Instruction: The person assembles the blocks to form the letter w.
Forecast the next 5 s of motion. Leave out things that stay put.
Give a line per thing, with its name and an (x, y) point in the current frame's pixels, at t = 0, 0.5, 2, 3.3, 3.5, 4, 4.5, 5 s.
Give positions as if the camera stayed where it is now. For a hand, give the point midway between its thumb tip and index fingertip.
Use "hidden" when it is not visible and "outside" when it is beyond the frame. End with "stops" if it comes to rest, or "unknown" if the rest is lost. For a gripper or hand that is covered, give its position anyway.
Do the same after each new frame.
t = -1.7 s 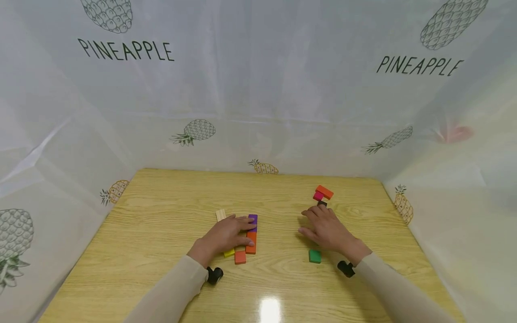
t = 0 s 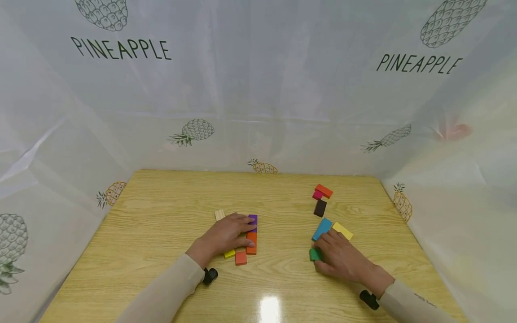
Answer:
green square block: (314, 255) (314, 254) (264, 212) stops
right hand: (318, 258) (317, 256) (265, 215) (265, 214) (265, 214) (265, 214) (270, 213) (289, 215)

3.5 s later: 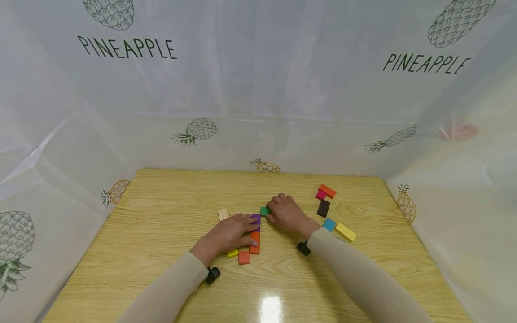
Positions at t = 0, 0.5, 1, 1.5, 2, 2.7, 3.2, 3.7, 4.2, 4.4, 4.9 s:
right hand: (268, 214) (268, 214) (273, 213) (293, 215) (322, 222) (341, 228) (345, 231) (353, 239) (349, 245) (348, 238) (347, 233)

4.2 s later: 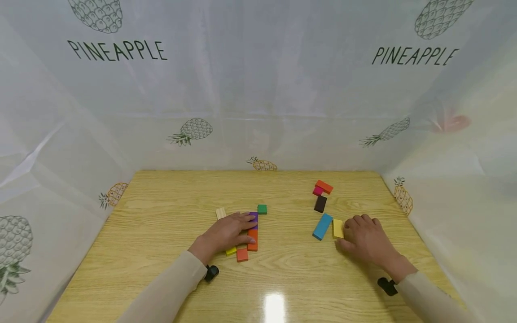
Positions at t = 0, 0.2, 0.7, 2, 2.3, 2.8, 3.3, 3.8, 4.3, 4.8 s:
pale yellow rectangular block: (338, 229) (338, 229) (338, 223) (273, 221) stops
right hand: (346, 239) (345, 232) (344, 227) (276, 225) (275, 224) (274, 224) (275, 224) (274, 224) (283, 216) (307, 205)

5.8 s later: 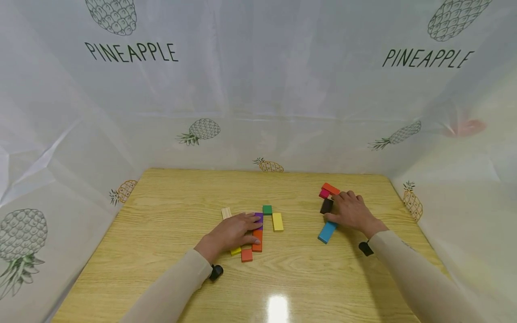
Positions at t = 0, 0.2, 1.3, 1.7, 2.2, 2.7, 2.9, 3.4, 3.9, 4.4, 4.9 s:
black rectangular block: (326, 206) (327, 206) (306, 218) (295, 233) (286, 244) (283, 244) stops
right hand: (332, 209) (332, 208) (312, 220) (300, 236) (291, 248) (286, 248) (285, 247) (283, 247) (283, 245) (283, 246) (291, 241)

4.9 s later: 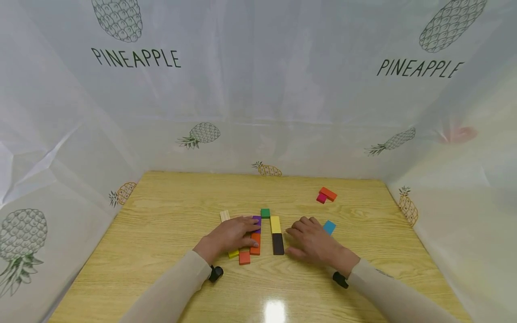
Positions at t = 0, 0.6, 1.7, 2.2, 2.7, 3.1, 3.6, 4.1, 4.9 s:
magenta square block: (322, 198) (322, 198) (322, 198) (321, 197) (320, 201) (320, 201) (318, 205) (313, 215) (296, 238)
left hand: (261, 239) (275, 243) (282, 246) stops
right hand: (288, 244) (302, 240) (329, 208) (326, 202) (326, 202) (327, 205) (325, 210) (319, 219) (302, 243)

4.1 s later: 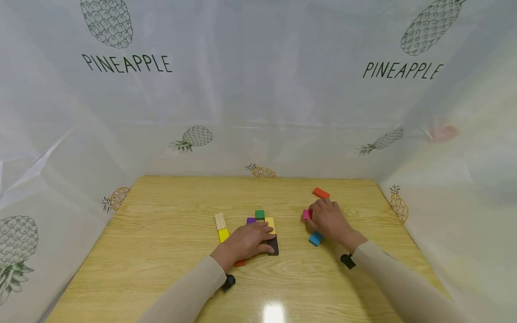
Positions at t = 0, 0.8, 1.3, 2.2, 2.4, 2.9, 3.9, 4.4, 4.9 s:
magenta square block: (306, 215) (290, 238) (284, 253) (283, 260) stops
right hand: (312, 219) (296, 243) (289, 257) (287, 264) (287, 263) (287, 263) (307, 240) (323, 235) (325, 236)

